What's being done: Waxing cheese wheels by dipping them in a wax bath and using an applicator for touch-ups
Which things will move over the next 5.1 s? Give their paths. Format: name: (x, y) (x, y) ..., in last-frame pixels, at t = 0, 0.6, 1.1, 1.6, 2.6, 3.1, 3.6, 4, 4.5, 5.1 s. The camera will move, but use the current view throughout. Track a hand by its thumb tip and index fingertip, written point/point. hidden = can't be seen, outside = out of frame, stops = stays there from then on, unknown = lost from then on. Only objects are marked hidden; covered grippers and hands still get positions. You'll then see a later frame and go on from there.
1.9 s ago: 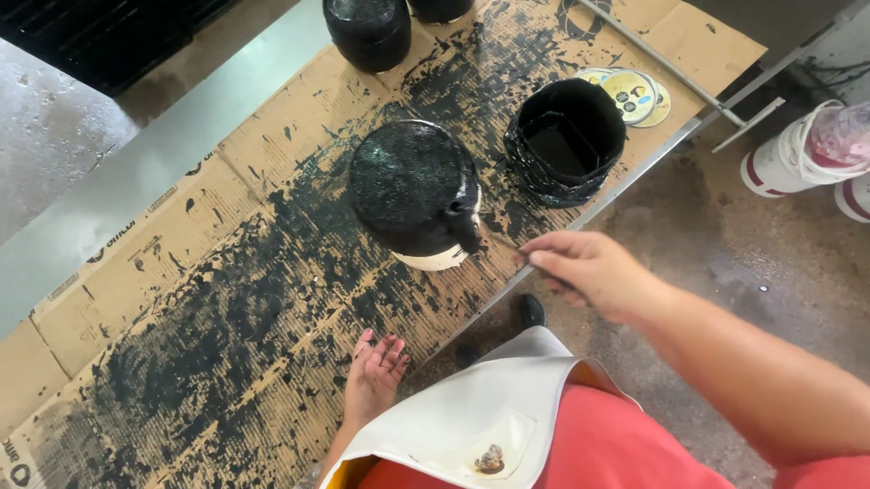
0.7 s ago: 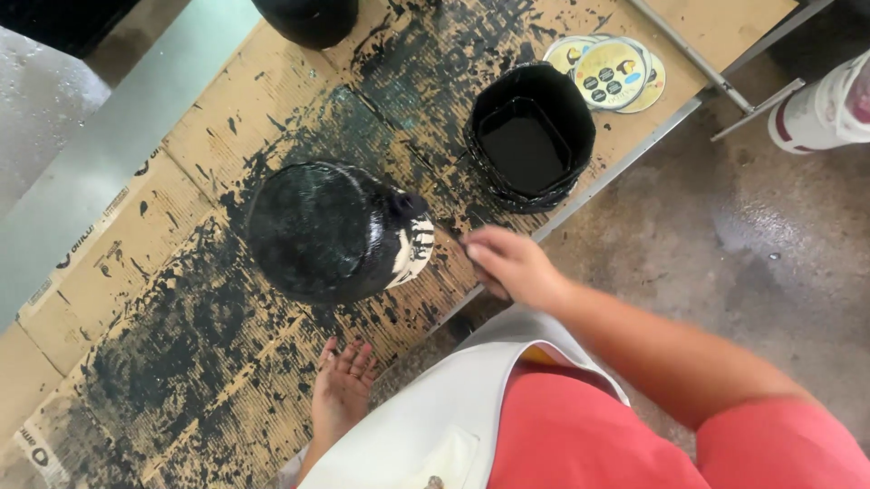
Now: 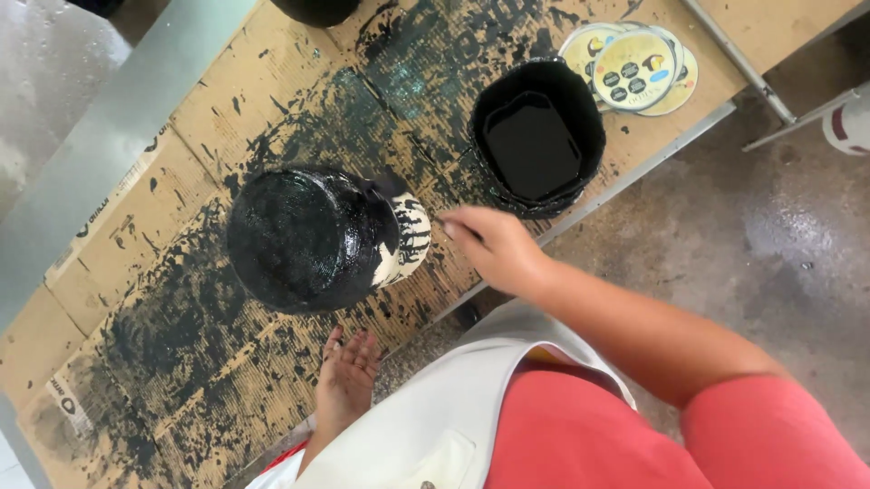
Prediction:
small black wax roller: (432, 216) (425, 202) (448, 237) (452, 258) (455, 267) (443, 288) (429, 305) (431, 297) (393, 314) (448, 221)
left hand: (337, 349)/(340, 329) (347, 354)/(347, 335) (351, 358)/(351, 337) (353, 359)/(349, 335) (331, 375)/(331, 353) (335, 366)/(336, 343) stops
right hand: (451, 230)/(440, 216) (446, 216)/(434, 202) (473, 242)/(460, 240) (472, 273)/(460, 267) (475, 273)/(464, 262) (462, 297)/(453, 282) (449, 308)/(436, 298) (452, 300)/(439, 287) (419, 316)/(411, 309) (472, 228)/(463, 219)

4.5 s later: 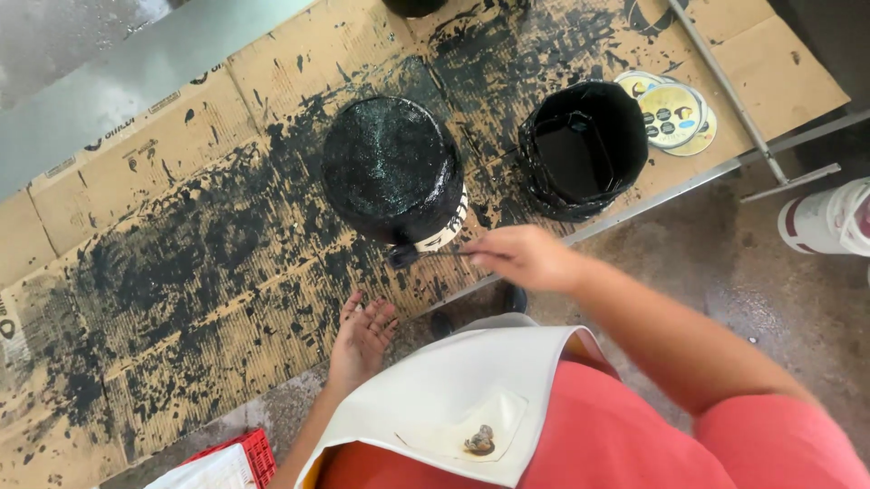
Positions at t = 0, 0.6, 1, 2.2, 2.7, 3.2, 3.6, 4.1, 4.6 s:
small black wax roller: (451, 253) (523, 176) (499, 226) (515, 171) (499, 200) (495, 229) (403, 258) (470, 259) (378, 276)
left hand: (358, 309)/(359, 295) (363, 309)/(361, 294) (369, 311)/(367, 297) (392, 314)/(384, 298) (402, 314)/(394, 296) (389, 312)/(393, 300) (341, 331)/(345, 314) (295, 346)/(302, 328) (294, 333)/(309, 312)
right hand: (477, 258)/(468, 252) (544, 185)/(537, 177) (518, 230)/(508, 223) (539, 183)/(529, 175) (521, 212)/(507, 212) (510, 241)/(501, 242) (421, 275)/(418, 270) (491, 275)/(487, 265) (404, 299)/(398, 284)

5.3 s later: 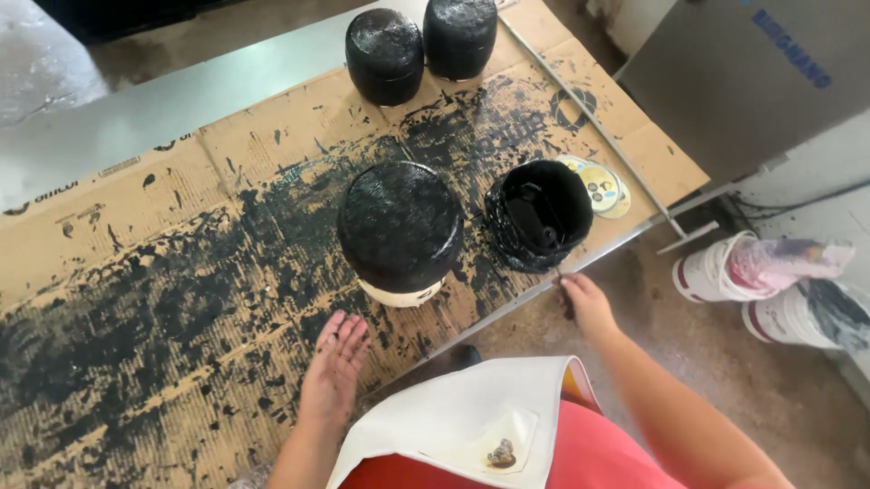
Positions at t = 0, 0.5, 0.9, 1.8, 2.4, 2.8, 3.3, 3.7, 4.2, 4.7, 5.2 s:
black waxed cheese wheel: (400, 225) (400, 225) (400, 225) (407, 225) (389, 189) (324, 103) (315, 91) (312, 78) (310, 84) (310, 84) hidden
left hand: (331, 335)/(342, 313) (333, 290)/(342, 276) (326, 270)/(353, 262) (321, 223)/(370, 232) (308, 177)/(352, 182) (255, 104)/(285, 113) (266, 87)/(290, 103) (261, 71)/(275, 82) (221, 182)/(205, 178) (317, 458)/(290, 461) outside
right hand: (564, 281)/(558, 280) (559, 287)/(554, 281) (586, 239)/(580, 232) (464, 186)/(445, 212) (446, 150)/(425, 169) (375, 78)/(362, 96) (352, 70)/(346, 91) (346, 64)/(346, 93) (374, 113)/(373, 126) (458, 233)/(439, 224) (450, 370)/(427, 371)

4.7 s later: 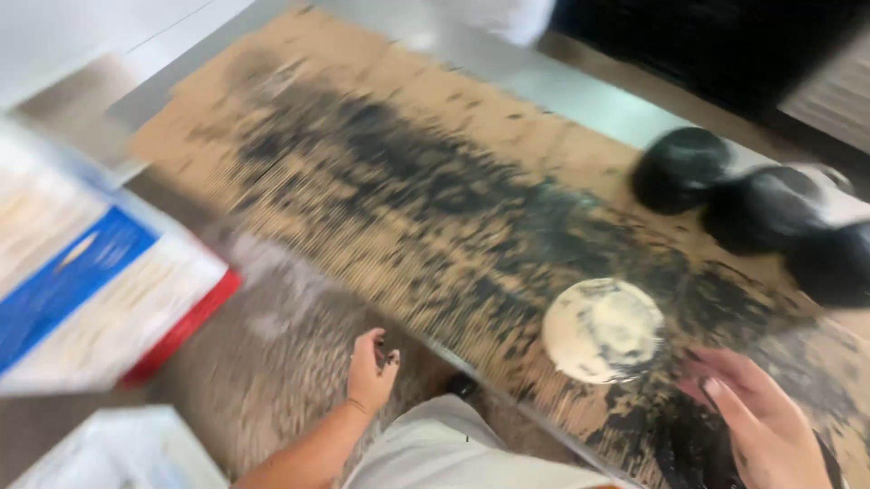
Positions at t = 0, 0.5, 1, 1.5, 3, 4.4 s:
left hand: (395, 352)/(383, 332) outside outside outside outside outside
right hand: (714, 378)/(699, 354) (550, 439)/(530, 415) outside outside outside outside

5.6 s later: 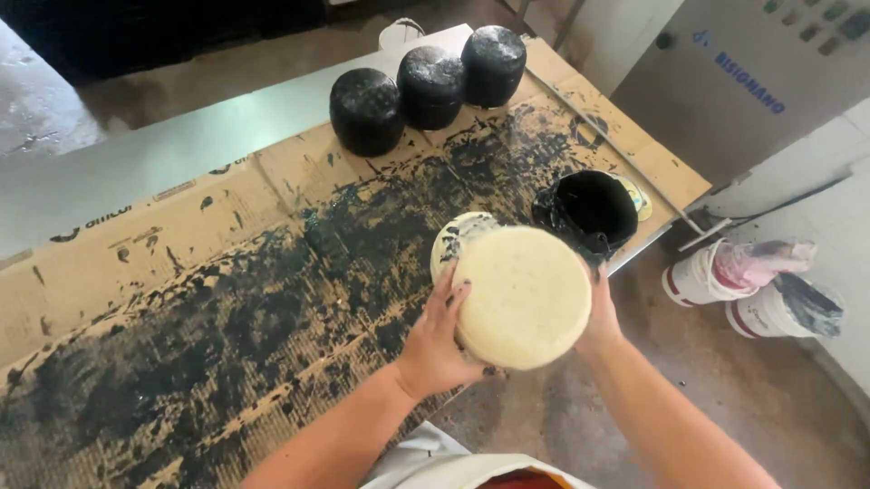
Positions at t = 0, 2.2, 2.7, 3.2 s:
pale yellow cheese wheel: (521, 297) (500, 208) stops
left hand: (499, 371)/(468, 286) (540, 372)/(496, 354) (538, 375)/(498, 355) (540, 382)/(498, 362)

